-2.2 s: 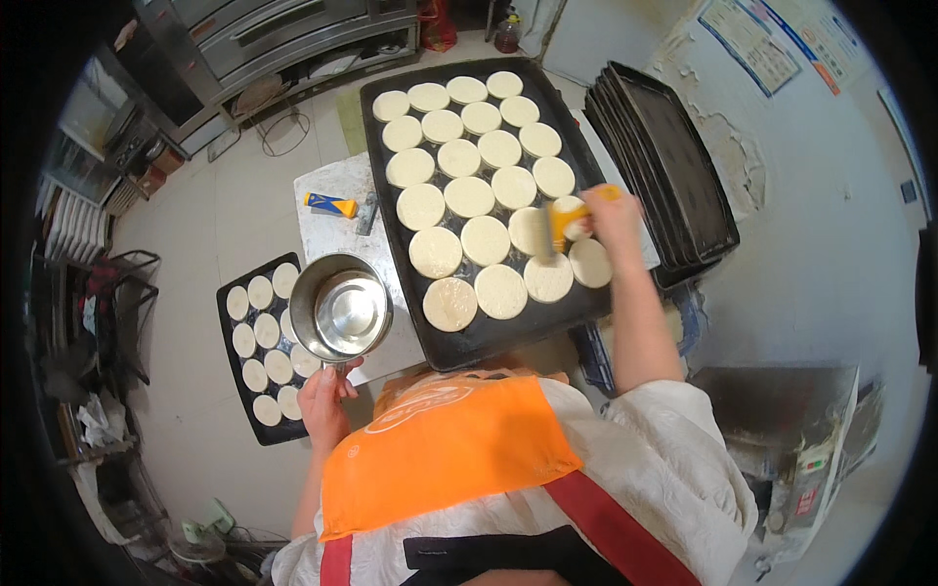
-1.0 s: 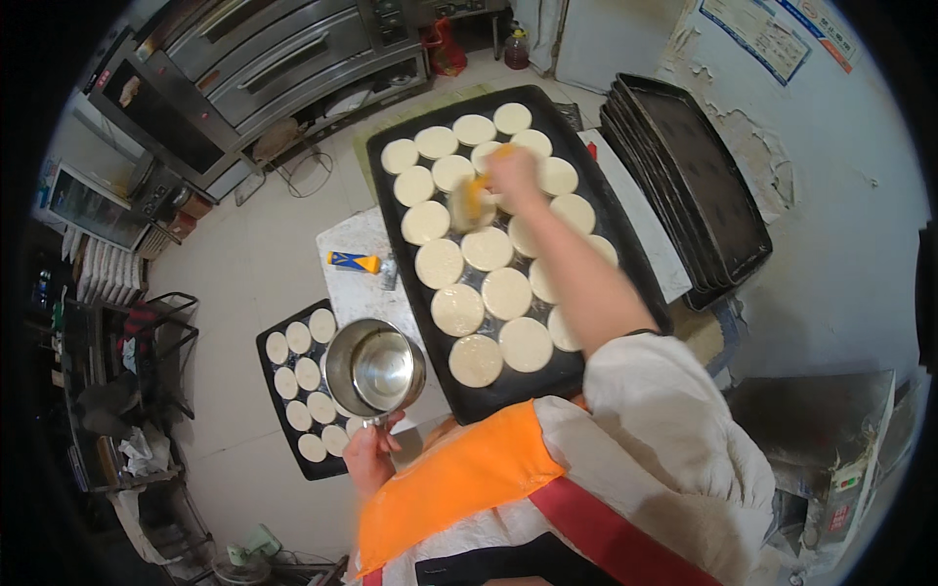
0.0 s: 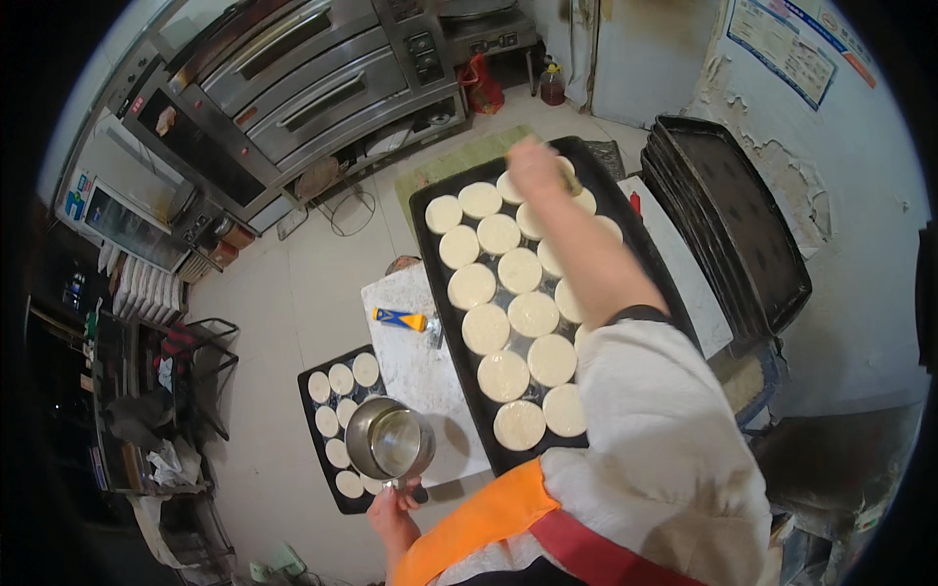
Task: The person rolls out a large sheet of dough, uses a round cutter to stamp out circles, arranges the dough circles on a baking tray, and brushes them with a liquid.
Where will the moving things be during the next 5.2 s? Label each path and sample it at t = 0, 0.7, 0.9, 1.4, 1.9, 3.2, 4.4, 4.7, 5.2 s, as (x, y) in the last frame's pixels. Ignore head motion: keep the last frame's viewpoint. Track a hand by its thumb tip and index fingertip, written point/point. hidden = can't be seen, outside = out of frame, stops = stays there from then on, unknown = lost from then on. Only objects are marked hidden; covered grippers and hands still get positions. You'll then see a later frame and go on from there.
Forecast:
yellow-handled pastry brush: hidden (523, 173) (544, 289) outside hidden hidden hidden hidden hidden
steel cup with handle: (390, 439) (426, 476) (442, 509) outside outside hidden hidden hidden hidden
black baking tray of dough rounds: (539, 300) (539, 300) (539, 300) hidden hidden (548, 303) (493, 359) (383, 403) (342, 463)
left hand: (386, 490)/(400, 507) (420, 524)/(439, 536) (429, 524)/(449, 535) outside outside (490, 445)/(473, 459) (413, 395)/(414, 380) (346, 477)/(347, 459) (336, 515)/(334, 506)
right hand: (519, 158)/(521, 159) (520, 178)/(522, 176) (544, 298)/(544, 296) outside outside (581, 470)/(580, 458) (564, 511)/(554, 503) (525, 483)/(514, 479) (451, 410)/(454, 391)

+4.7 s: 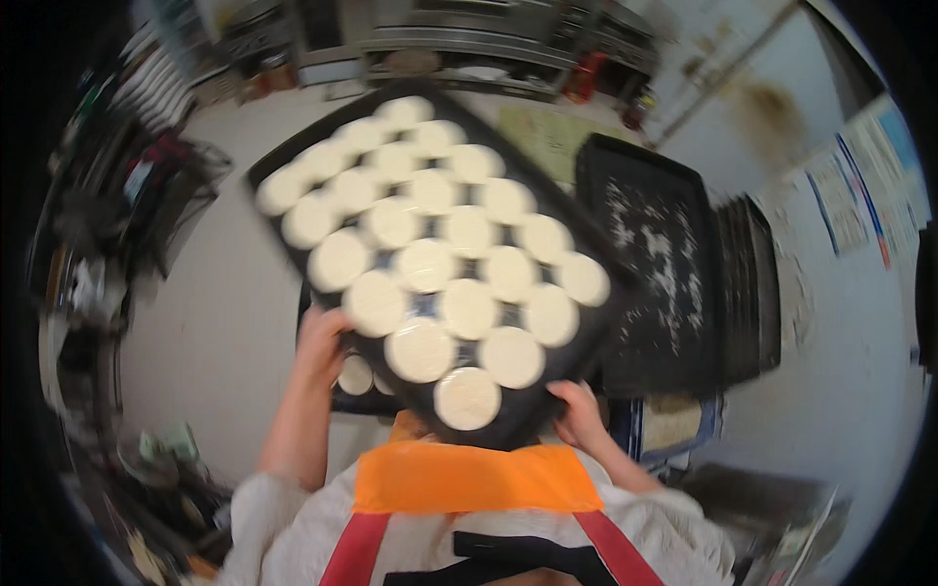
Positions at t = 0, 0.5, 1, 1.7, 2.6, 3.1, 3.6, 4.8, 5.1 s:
black baking tray of dough rounds: (437, 252) (323, 324) (326, 332) (319, 321) stops
dough round: hidden hidden hidden hidden outside (439, 543) (545, 186) (554, 137) (554, 137)
dough round: outside outside outside outside outside outside outside (562, 140) (589, 143)
left hand: (353, 321)/(362, 302) (288, 383)/(288, 373) (334, 397)/(329, 394) (358, 419)/(355, 413) outside outside outside (444, 514)/(435, 512) (408, 583)/(406, 579)
right hand: (556, 384)/(543, 379) (478, 301)/(485, 285) (470, 303)/(463, 285) (457, 284)/(451, 270) outside (437, 537)/(431, 527) (548, 189)/(546, 183) (567, 158)/(570, 149) (594, 197)/(600, 186)

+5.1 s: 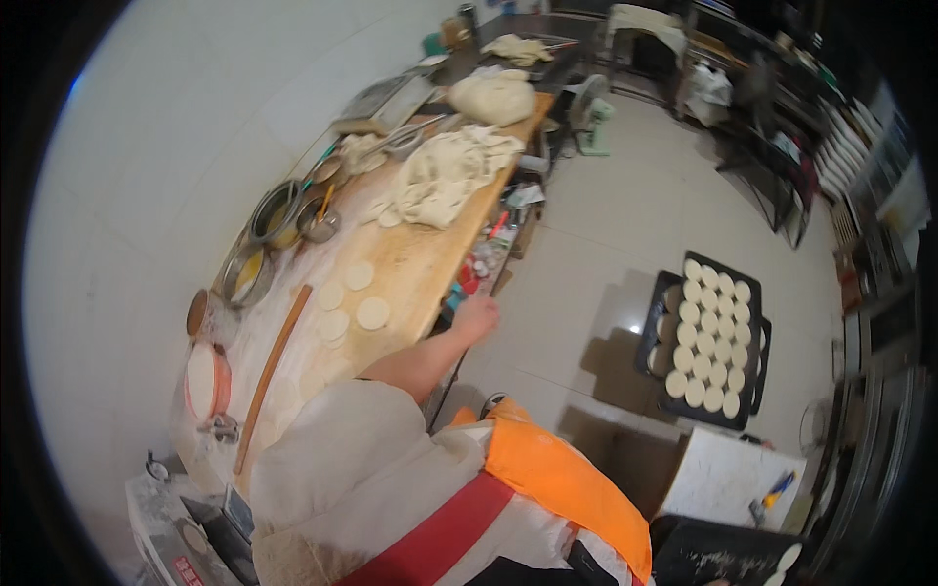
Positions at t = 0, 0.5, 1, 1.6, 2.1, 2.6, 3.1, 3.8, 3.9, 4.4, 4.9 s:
dough round: (388, 215) (388, 215) (392, 222) (467, 317) (669, 428) outside outside stops
dough round: (359, 275) (359, 275) (359, 275) (359, 275) (472, 309) (621, 352) (754, 585) outside stops
dough round: (374, 312) (374, 312) (374, 312) (374, 312) (374, 312) (374, 312) (374, 312) (374, 312) (374, 312) (382, 315) (457, 429)
left hand: (488, 312)/(488, 312) (366, 224)/(365, 212) (390, 225)/(380, 220) (428, 278)/(437, 266) (485, 266)/(488, 257) (631, 355)/(632, 345) (751, 520)/(758, 506) (483, 395)/(487, 384) (447, 372)/(450, 359) (373, 315)/(368, 304) (353, 291)/(352, 278)
right hand: (735, 579)/(740, 584) (723, 555)/(724, 554) (623, 374)/(627, 370) (466, 310)/(466, 306) (669, 428)/(670, 429) outside outside (726, 585)/outside (731, 571)/(735, 572) (492, 379)/(498, 361) (466, 415)/(467, 413)

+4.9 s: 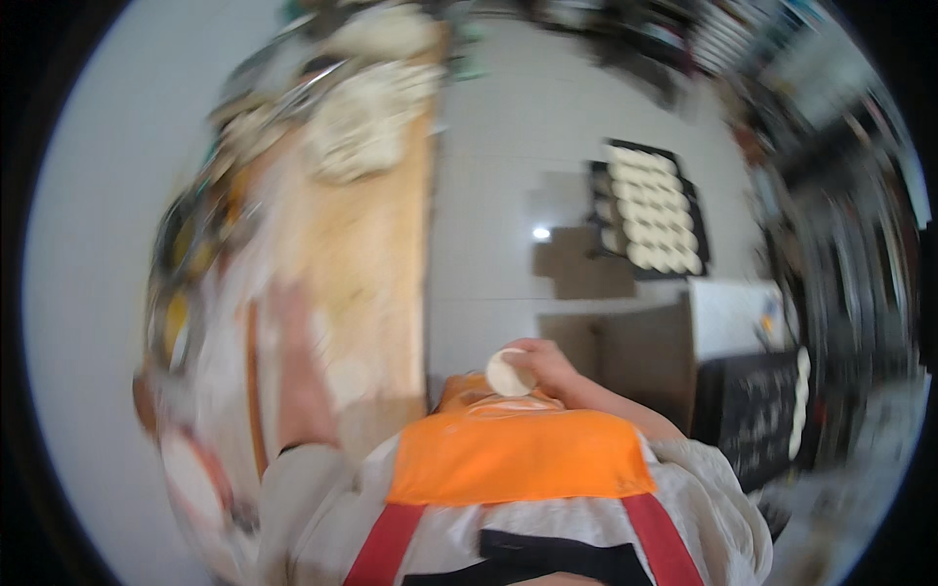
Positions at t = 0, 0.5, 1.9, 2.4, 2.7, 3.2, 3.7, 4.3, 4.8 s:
dough round: (510, 372) (764, 358) (793, 363) stops
dough round: (306, 331) (306, 331) (306, 331) (306, 331) (306, 331) (318, 321) (576, 354) (776, 426) (791, 419)
dough round: (329, 355) (329, 355) (329, 355) (329, 355) (329, 355) hidden hidden (560, 278) (786, 422)
left hand: (311, 281)/(303, 266) (308, 248)/(306, 242) (778, 333)/(773, 323) (657, 325)/(651, 321) (459, 319)/(458, 313) (325, 310)/(313, 314) (290, 344)/(274, 335) (535, 254)/(533, 249) (758, 380)/(752, 369)
right hand: (510, 354)/(505, 354) (770, 359)/(766, 353) (778, 395)/(781, 395) (776, 381)/(780, 394) (756, 372)/(760, 375) (575, 294)/(574, 268) (573, 346)/(569, 342) (771, 430)/(771, 435) (774, 416)/(780, 410)

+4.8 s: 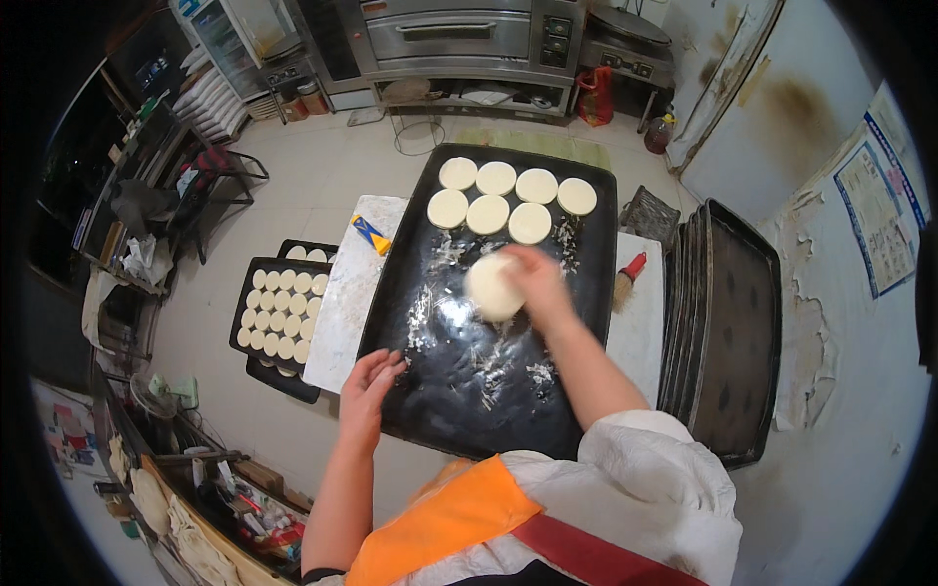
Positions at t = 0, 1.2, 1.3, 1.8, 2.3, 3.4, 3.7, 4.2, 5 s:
dough round: (495, 286) (574, 233) stops
dough round: hidden outside outside (302, 462) (417, 257) hidden hidden hidden (434, 255)
dough round: outside outside outside outside (299, 506) hidden hidden hidden (477, 264)
dough round: hidden hidden hidden hidden hidden hidden outside (368, 559) (522, 275)
dough round: outside outside outside outside outside outside outside outside (434, 424)
left hand: (388, 370)/(387, 355) outside outside outside (297, 497)/(295, 486) outside outside outside (389, 441)/(391, 423)
right hand: (503, 274)/(502, 253) outside/(319, 581) outside (327, 431)/(322, 415) (411, 274)/(422, 251) (341, 440)/(329, 426) outside (379, 541)/(374, 532) (473, 359)/(464, 323)

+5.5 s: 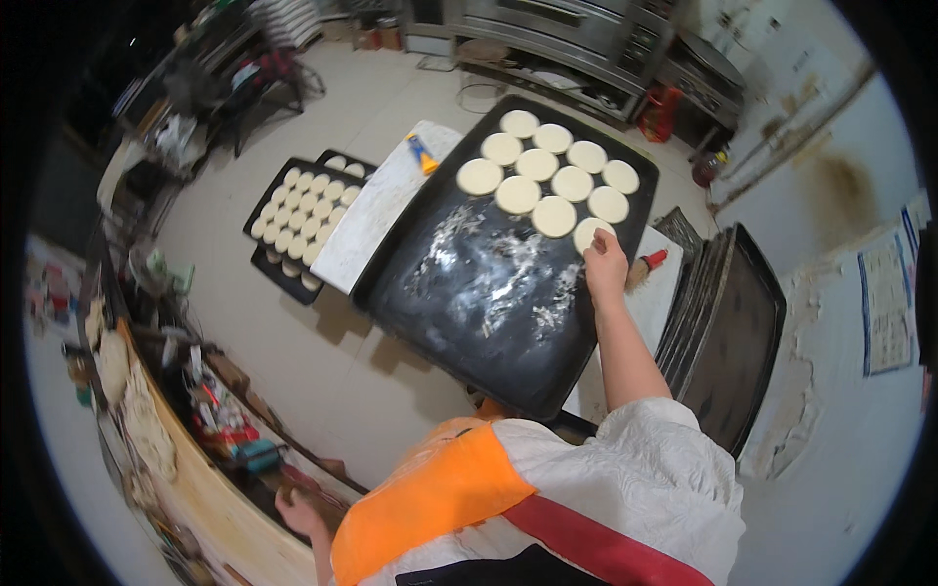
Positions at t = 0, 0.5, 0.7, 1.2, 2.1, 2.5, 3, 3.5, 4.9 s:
dough round: hidden hidden outside (299, 460) (457, 208) stops
dough round: outside outside outside (351, 552) (437, 277) (508, 227) hidden hidden (494, 227)
dough round: outside outside outside hidden hidden hidden hidden (324, 550) (530, 250)
dough round: outside outside outside hidden hidden hidden hidden hidden (570, 275)
left hand: (295, 491)/(287, 491) outside outside outside (355, 343)/(354, 321) (316, 537)/(304, 542) outside outside (313, 403)/(309, 392)
right hand: (592, 247)/(600, 230) (346, 335)/(340, 323) (311, 502)/(302, 493) (309, 449)/(306, 437) (443, 276)/(440, 255) (502, 237)/(511, 221) (377, 252)/(374, 241) (317, 550)/(317, 544) (581, 282)/(590, 262)

